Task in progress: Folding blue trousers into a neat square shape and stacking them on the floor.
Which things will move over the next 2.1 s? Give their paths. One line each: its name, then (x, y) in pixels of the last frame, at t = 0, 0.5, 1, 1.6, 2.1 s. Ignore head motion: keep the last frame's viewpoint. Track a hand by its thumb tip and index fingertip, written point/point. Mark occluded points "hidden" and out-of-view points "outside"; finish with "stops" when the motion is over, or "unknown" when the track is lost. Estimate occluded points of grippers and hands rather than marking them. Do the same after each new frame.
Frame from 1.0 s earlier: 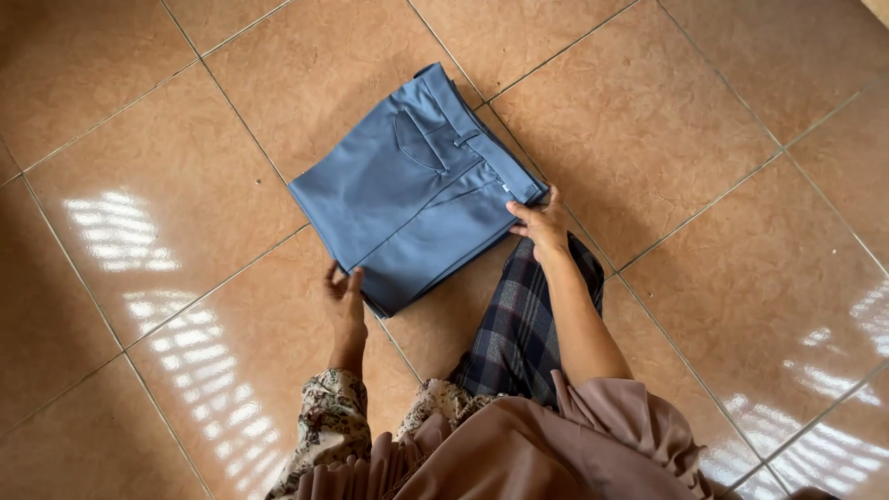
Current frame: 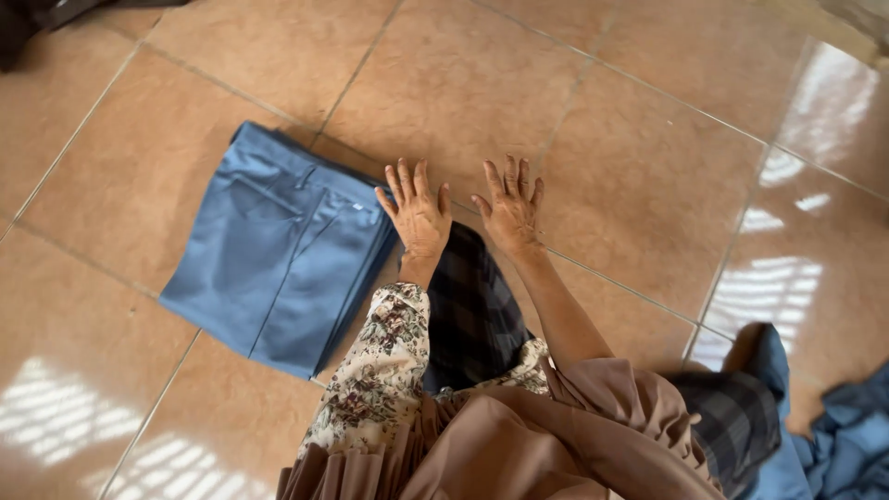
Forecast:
left hand: (446, 188)/(423, 161) (583, 211)/(580, 180) (734, 312)/(747, 289) (822, 497)/(848, 494) (862, 473)/(864, 448)
right hand: (473, 195)/(489, 159) (609, 230)/(642, 205) (761, 338)/(802, 337) outside outside

